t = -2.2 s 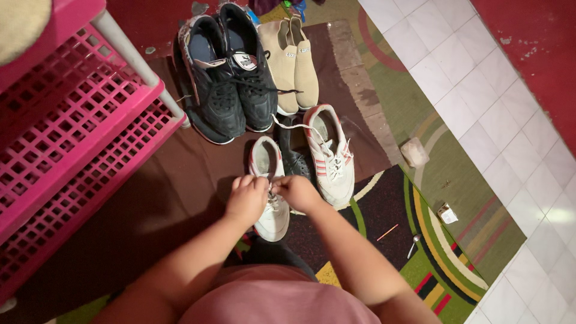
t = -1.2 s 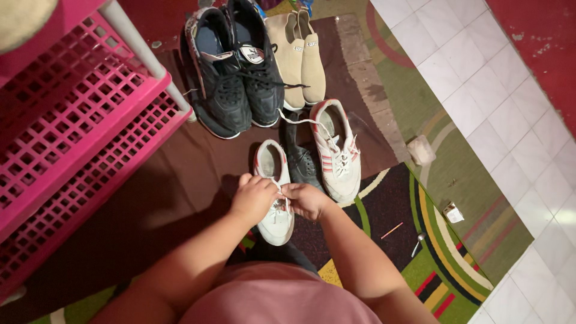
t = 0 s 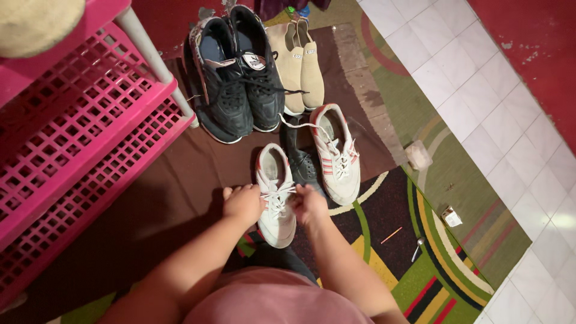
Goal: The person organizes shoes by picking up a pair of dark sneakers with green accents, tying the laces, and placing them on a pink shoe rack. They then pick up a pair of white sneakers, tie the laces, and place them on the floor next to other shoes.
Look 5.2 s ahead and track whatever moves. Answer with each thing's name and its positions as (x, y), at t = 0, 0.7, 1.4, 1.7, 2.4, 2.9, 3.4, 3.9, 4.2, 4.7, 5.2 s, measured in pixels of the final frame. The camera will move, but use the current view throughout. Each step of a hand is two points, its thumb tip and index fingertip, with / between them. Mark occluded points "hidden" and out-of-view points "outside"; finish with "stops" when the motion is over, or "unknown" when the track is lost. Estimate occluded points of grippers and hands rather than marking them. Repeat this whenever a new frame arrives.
white sneaker with red stripes: (275, 195) (274, 194) (275, 196) (276, 194) (265, 204) (213, 233) outside outside outside outside outside
left hand: (262, 200)/(257, 196) (261, 197)/(254, 196) (260, 199)/(254, 200) (265, 200)/(255, 198) (270, 212)/(258, 202) (231, 229)/(223, 229) outside/(210, 316) outside outside outside outside
right hand: (298, 185)/(303, 185) (289, 186)/(293, 189) (304, 185)/(304, 187) (305, 188)/(306, 190) (302, 203)/(300, 204) (245, 244)/(248, 202) (285, 290)/(293, 254) outside outside outside outside

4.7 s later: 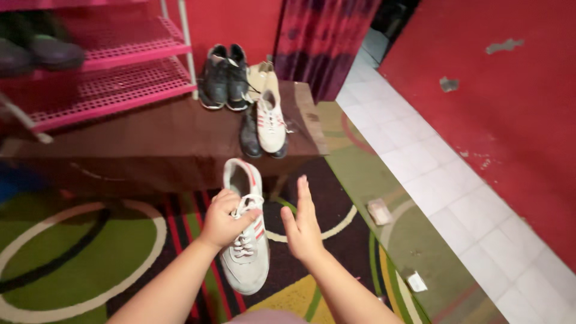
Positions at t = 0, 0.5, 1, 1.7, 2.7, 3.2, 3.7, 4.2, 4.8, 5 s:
white sneaker with red stripes: (244, 227) (300, 231) (313, 242) (319, 237) (313, 225) (307, 225) (302, 221) (299, 217) (329, 211) (337, 217)
left hand: (257, 214)/(244, 213) (311, 229)/(309, 219) (322, 233)/(319, 222) (329, 238)/(325, 226) (310, 213)/(300, 209) (301, 213)/(300, 217) (300, 212)/(294, 211) (301, 215)/(288, 204) (328, 216)/(330, 206) (342, 218)/(345, 208)
right hand: (282, 212)/(300, 183) (364, 205)/(385, 183) (362, 215)/(388, 191) (343, 244)/(352, 209) (354, 216)/(348, 212) (323, 248)/(326, 212) (323, 245)/(324, 212) (326, 255)/(321, 222) (327, 237)/(342, 195) (329, 224)/(341, 198)

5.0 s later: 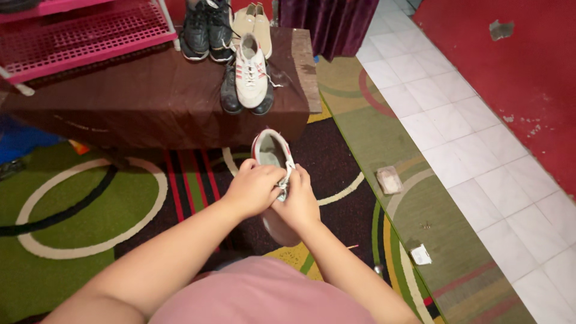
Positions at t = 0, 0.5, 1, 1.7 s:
white sneaker with red stripes: (277, 187) (266, 162) (244, 115) (303, 90)
left hand: (280, 190)/(284, 178) (270, 160)/(271, 152) (250, 112)/(246, 105) (282, 81)/(290, 98)
right hand: (269, 194)/(288, 167) (262, 169)/(278, 149) (254, 119)/(253, 104) (322, 77)/(308, 78)

